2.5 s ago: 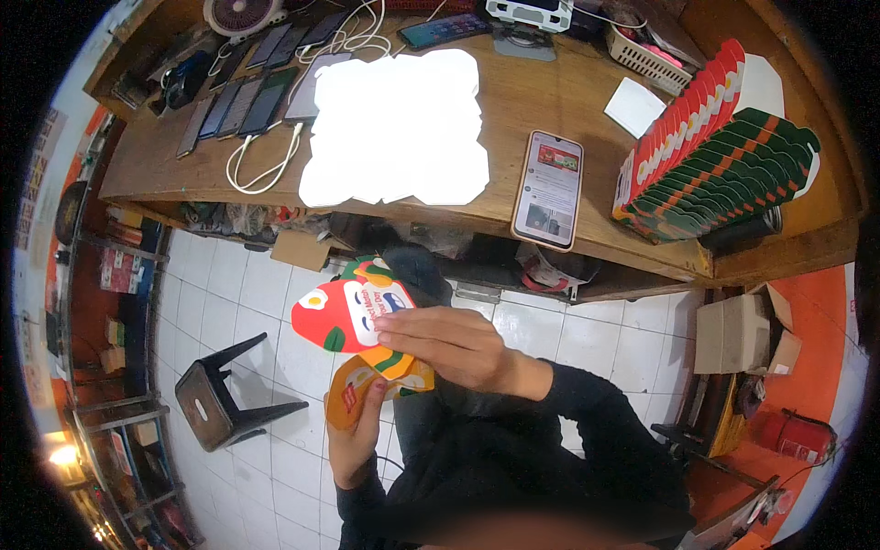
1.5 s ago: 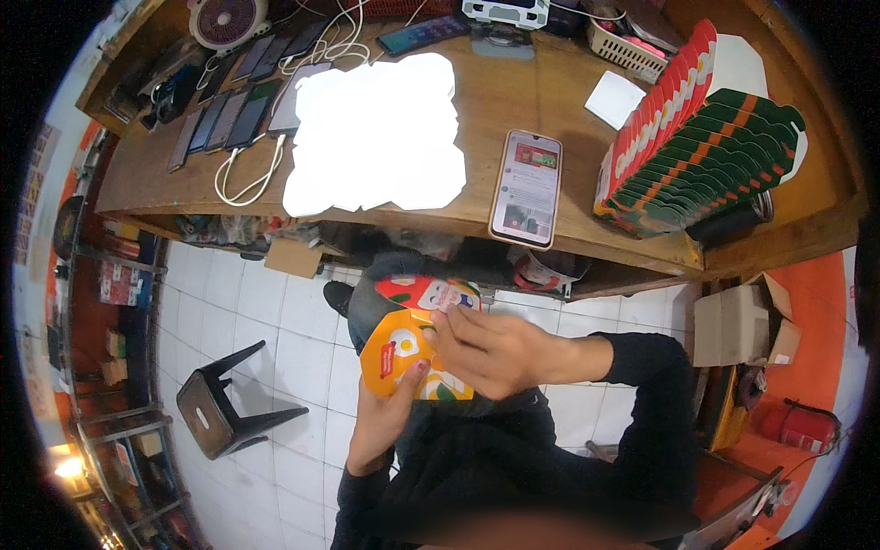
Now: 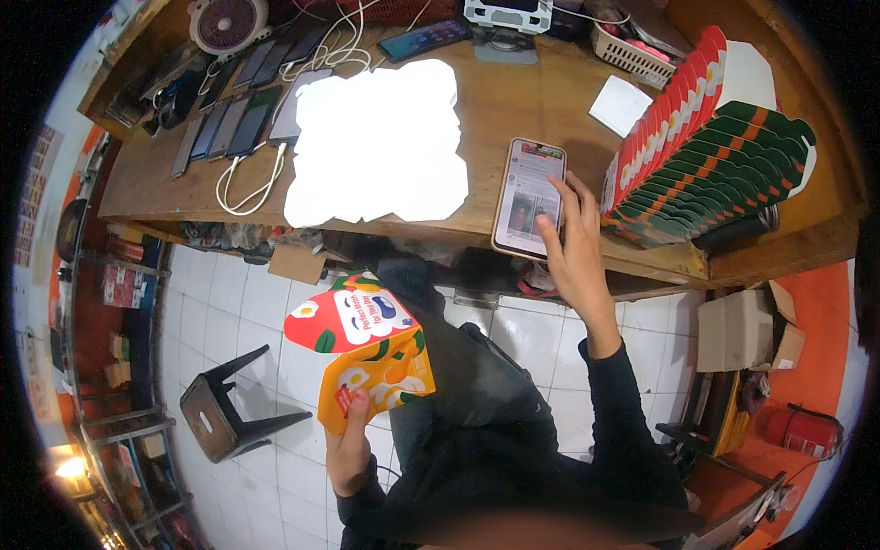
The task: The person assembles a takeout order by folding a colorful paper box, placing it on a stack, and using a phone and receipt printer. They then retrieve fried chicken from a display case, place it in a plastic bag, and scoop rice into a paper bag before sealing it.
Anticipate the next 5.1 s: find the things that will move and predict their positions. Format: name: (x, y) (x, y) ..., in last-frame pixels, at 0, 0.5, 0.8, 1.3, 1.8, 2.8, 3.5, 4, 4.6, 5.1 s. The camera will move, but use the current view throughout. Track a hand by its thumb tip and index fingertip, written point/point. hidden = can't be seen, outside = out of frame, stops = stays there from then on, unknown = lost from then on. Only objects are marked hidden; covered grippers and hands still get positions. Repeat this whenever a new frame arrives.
colorful paper takeout box: (363, 349) (377, 351) (380, 354) (420, 367) (408, 375) (399, 359) (373, 322) (367, 378) (381, 351) (391, 363)
left hand: (357, 391)/(353, 370) (365, 389)/(361, 372) (376, 397)/(371, 375) (412, 398)/(417, 393) (402, 400)/(402, 374) (342, 399)/(361, 377) (404, 435)/(384, 411) (294, 403)/(351, 373) (395, 369)/(388, 349) (389, 360)/(384, 345)
right hand: (538, 219)/(553, 185) (543, 212)/(559, 180) (550, 206)/(564, 183) (443, 373)/(413, 344) (416, 369)/(380, 331) (425, 435)/(407, 428) (404, 331)/(427, 264) (391, 393)/(380, 369) (429, 337)/(416, 317) (432, 348)/(409, 332)

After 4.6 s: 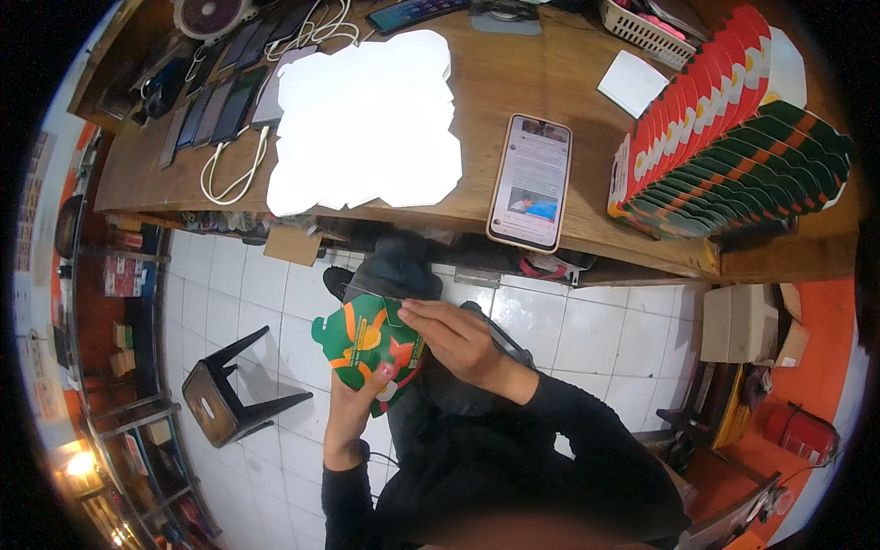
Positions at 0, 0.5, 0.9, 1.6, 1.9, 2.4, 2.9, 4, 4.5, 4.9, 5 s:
colorful paper takeout box: (370, 344) (381, 357) (379, 353) (386, 353) (388, 350) (367, 328) (357, 325) (355, 329) (383, 318) (459, 334) (771, 298)
left hand: (385, 363)/(379, 340) (379, 353)/(375, 336) (373, 353)/(363, 339) (375, 358)/(378, 339) (382, 359)/(380, 338) (327, 325)/(346, 313) (345, 343)/(351, 320) (376, 352)/(361, 328) (399, 378)/(388, 354) (426, 387)/(425, 350) (456, 363)/(289, 326)
right hand: (421, 330)/(405, 310) (423, 341)/(399, 325) (418, 338)/(401, 324) (424, 338)/(405, 306) (421, 341)/(411, 312) (402, 395)/(373, 379) (384, 372)/(395, 362) (403, 340)/(424, 328) (439, 366)/(437, 292) (505, 392)/(507, 243) (629, 346)/(798, 183)

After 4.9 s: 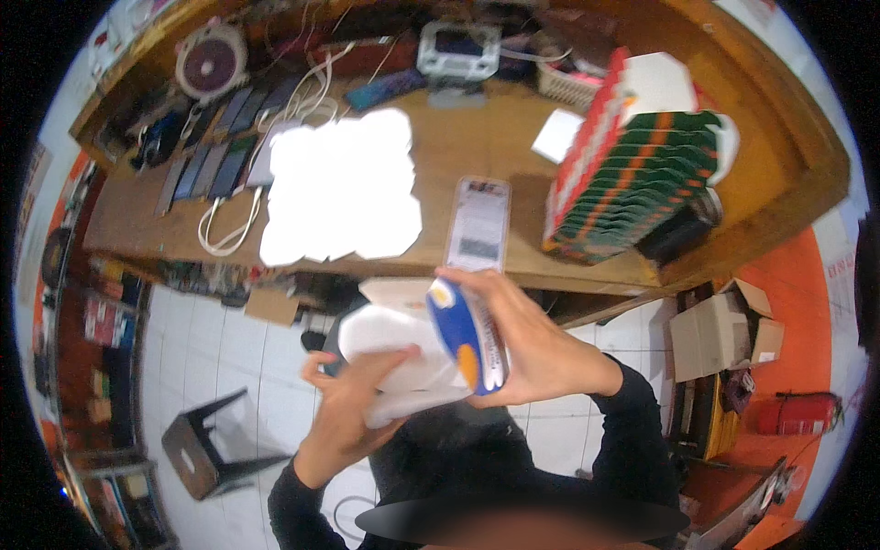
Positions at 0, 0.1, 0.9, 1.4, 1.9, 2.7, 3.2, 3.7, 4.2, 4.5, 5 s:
colorful paper takeout box: (424, 344) (597, 222) (686, 72) (661, 84) (665, 94) stops
dark metal tumbler with red straw: (682, 230) (682, 230) (682, 230) (682, 230) (682, 230) (688, 268) (635, 337) (606, 350) (622, 338) (622, 336) (621, 331)
left hand: (401, 403)/(398, 360) (417, 331)/(310, 288) outside (595, 66)/(597, 43) (596, 62)/(577, 33) (463, 215)/(462, 205) (459, 212)/(461, 206) (446, 195)/(457, 190) (439, 192)/(452, 198) (440, 193)/(451, 204) (452, 201)/(455, 193)
right hand: (468, 394)/(453, 264) (552, 321)/(642, 160) (747, 87)/(699, 46) (717, 115)/(679, 82) (722, 147)/(710, 118) (669, 249)/(708, 293) (600, 334)/(657, 350) (606, 364)/(649, 377) (624, 370)/(685, 384) (618, 365)/(685, 379) (610, 356)/(690, 374)

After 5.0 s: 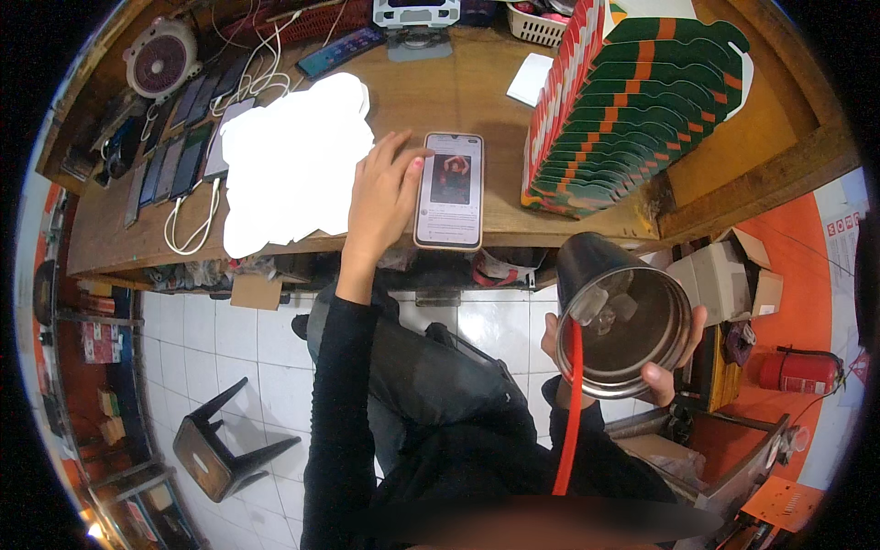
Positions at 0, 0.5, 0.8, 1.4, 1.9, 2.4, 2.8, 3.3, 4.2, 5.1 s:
colorful paper takeout box: (293, 165) (293, 165) (293, 165) (297, 164) (297, 165) (296, 165) (137, 232) (238, 397) (261, 354) (233, 383)
dark metal tumbler with red straw: (619, 319) (612, 313) (671, 266) (681, 183) stops
left hand: (418, 162)/(423, 153) (408, 156)/(416, 150) (400, 154)/(417, 156) (310, 219)/(310, 194) (310, 228)/(310, 206) (295, 227)/(302, 201) (156, 325)/(138, 306) (244, 444)/(248, 418) (266, 404)/(263, 389) (273, 414)/(268, 401)
right hand: (606, 337)/(697, 358) (586, 305)/(682, 335) (640, 244)/(712, 293) (666, 155)/(718, 162) (634, 239)/(685, 243) (467, 238)/(481, 203) (458, 245)/(469, 207) (277, 457)/(230, 395) (320, 419)/(311, 412) (293, 411)/(290, 396)

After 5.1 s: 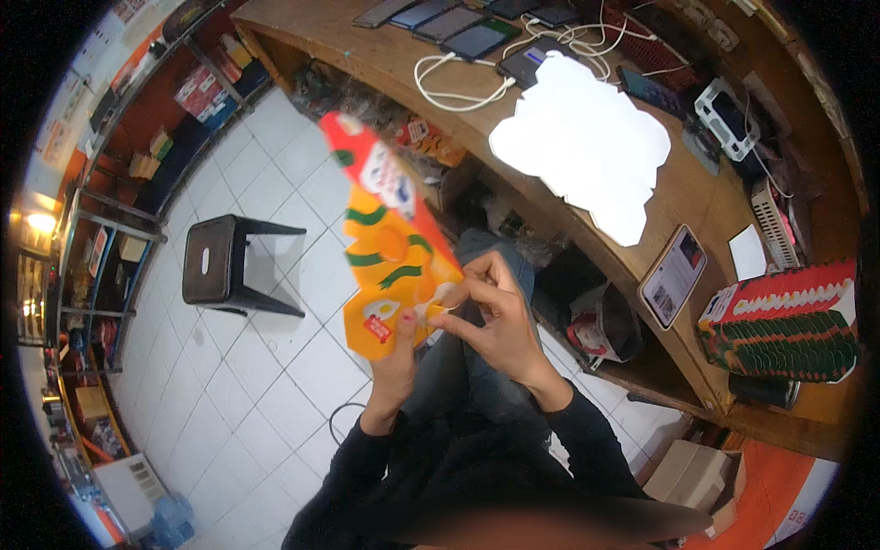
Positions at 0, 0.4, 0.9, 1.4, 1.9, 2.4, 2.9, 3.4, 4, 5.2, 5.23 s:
colorful paper takeout box: (392, 247) (369, 231) (335, 245) (365, 231) (426, 302) (480, 313) (485, 326) (529, 331) (520, 345) (501, 330) (505, 331)
left hand: (402, 307)/(398, 290) (399, 296)/(380, 273) (357, 297)/(334, 281) (397, 311)/(382, 281) (431, 338)/(425, 301) (481, 339)/(476, 308) (472, 350)/(464, 308) (499, 345)/(494, 320) (492, 356)/(488, 340) (464, 312)/(466, 303) (468, 313)/(468, 305)
right hand: (433, 323)/(447, 309) (421, 255)/(433, 238) (553, 61)/(548, 48) (374, 226)/(363, 178) (477, 310)/(464, 296) (535, 324)/(523, 315) (531, 372)/(530, 351) (561, 357)/(569, 311) (549, 364)/(538, 312) (504, 391)/(505, 376) (505, 393)/(508, 376)

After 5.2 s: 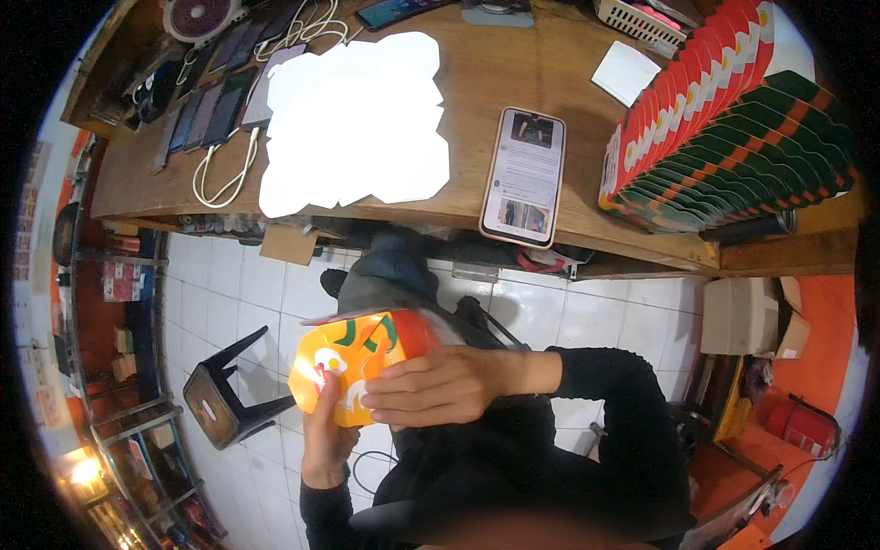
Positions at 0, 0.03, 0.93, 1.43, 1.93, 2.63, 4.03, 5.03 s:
colorful paper takeout box: (364, 360) (368, 358) (388, 347) (372, 313) (319, 327) (361, 316) (388, 387) (370, 326)
left hand: (321, 368)/(337, 347) (323, 367)/(340, 348) (348, 360)/(355, 344) (319, 422)/(343, 343) (349, 396)/(331, 375) (369, 397)/(349, 368) (349, 389)/(413, 332) (377, 337)/(379, 315)
right hand: (395, 414)/(377, 406) (398, 414)/(380, 405) (525, 221)/(525, 191) (401, 392)/(387, 317) (528, 218)/(546, 184) (376, 400)/(347, 352) (417, 331)/(406, 310) (408, 302)/(399, 290)

